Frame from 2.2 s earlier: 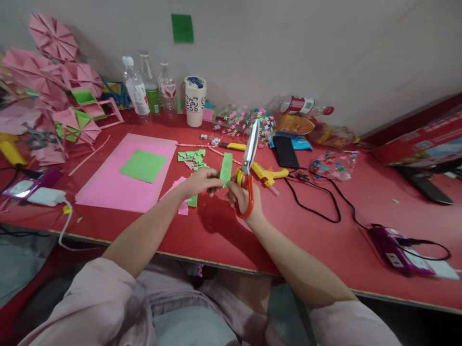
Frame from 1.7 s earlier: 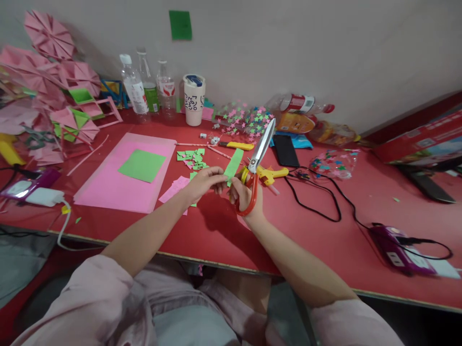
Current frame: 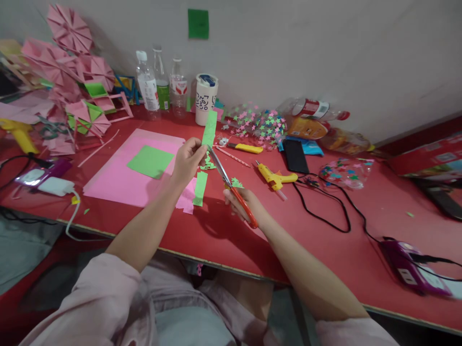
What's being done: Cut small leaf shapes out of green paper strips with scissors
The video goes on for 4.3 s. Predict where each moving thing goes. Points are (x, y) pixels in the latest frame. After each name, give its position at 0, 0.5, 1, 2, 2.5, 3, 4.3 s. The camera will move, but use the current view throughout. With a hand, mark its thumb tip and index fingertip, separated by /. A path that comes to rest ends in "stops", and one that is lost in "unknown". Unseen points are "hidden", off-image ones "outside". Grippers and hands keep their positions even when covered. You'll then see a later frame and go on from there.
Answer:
green paper strip: (210, 128) (209, 129) (209, 129) (199, 131) (193, 140) (193, 140) (202, 132)
left hand: (205, 146)/(202, 152) (205, 146)/(202, 152) (205, 146)/(202, 152) (205, 150)/(202, 155) (206, 151)/(206, 160) (207, 151)/(206, 161) (203, 150)/(198, 153)

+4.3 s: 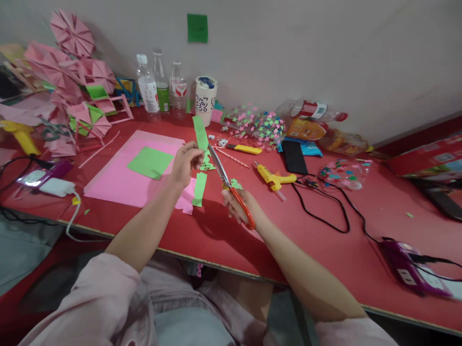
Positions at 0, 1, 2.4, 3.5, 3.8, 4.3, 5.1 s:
green paper strip: (201, 134) (216, 136) (216, 136) (217, 135) (221, 140) (221, 144) (220, 145)

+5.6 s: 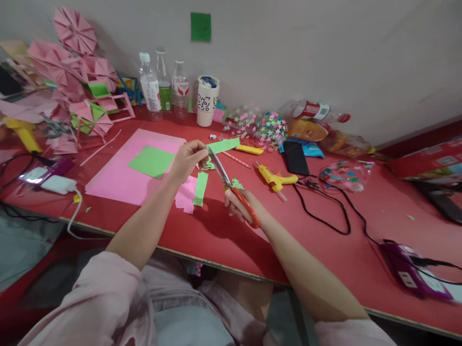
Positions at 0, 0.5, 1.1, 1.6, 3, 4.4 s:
green paper strip: (224, 145) (224, 145) (223, 145) (221, 134) (219, 134) (222, 151)

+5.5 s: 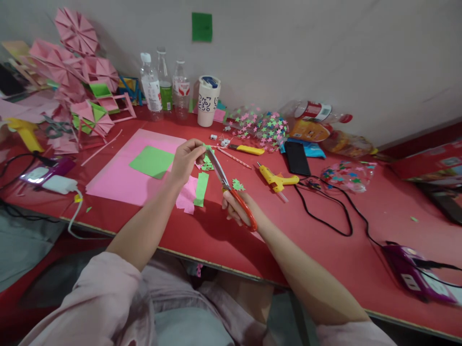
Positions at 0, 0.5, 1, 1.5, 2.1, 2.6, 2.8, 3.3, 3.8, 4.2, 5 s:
green paper strip: (212, 157) (212, 157) (212, 158) (212, 158) (212, 158) (213, 157) (223, 161) (227, 158) (229, 152) stops
left hand: (204, 147)/(204, 150) (204, 146)/(203, 150) (205, 149)/(205, 153) (205, 149)/(204, 153) (205, 149)/(205, 154) (205, 150)/(204, 153) (206, 150)/(204, 154) (208, 151)/(205, 156) (211, 153)/(211, 159) (211, 153)/(209, 159) (211, 155)/(207, 159)

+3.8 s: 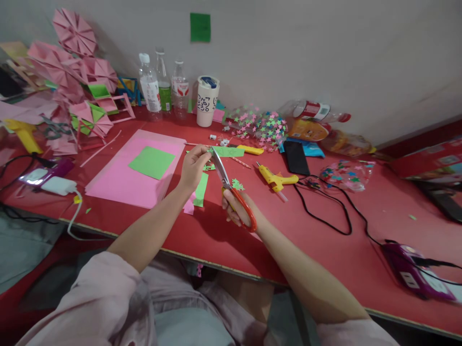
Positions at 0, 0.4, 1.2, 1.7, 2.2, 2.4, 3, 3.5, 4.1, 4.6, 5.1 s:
red and yellow handled scissors: (227, 185) (226, 185) (227, 186) (227, 185) (248, 175) (247, 172) (273, 169) (260, 171) (246, 164) (235, 167) (231, 184)
green paper strip: (228, 152) (227, 152) (227, 153) (228, 156) (222, 167) (222, 167) (256, 163) (242, 168) (226, 178) (215, 157) (206, 151)
left hand: (210, 153)/(210, 159) (210, 153)/(208, 159) (210, 155)/(206, 159) (210, 155)/(206, 160) (211, 157)/(207, 160) (219, 164)/(216, 166) (236, 186)/(232, 190) (240, 177)/(236, 178) (222, 178)/(220, 179) (213, 160)/(212, 162) (206, 150)/(204, 155)
right hand: (223, 187)/(227, 207) (221, 188)/(227, 207) (222, 188)/(227, 206) (220, 188)/(228, 205) (232, 180)/(237, 191) (232, 182)/(241, 191) (252, 168)/(260, 181) (243, 175)/(248, 185) (231, 175)/(239, 184) (224, 177)/(233, 185) (222, 194)/(234, 202)

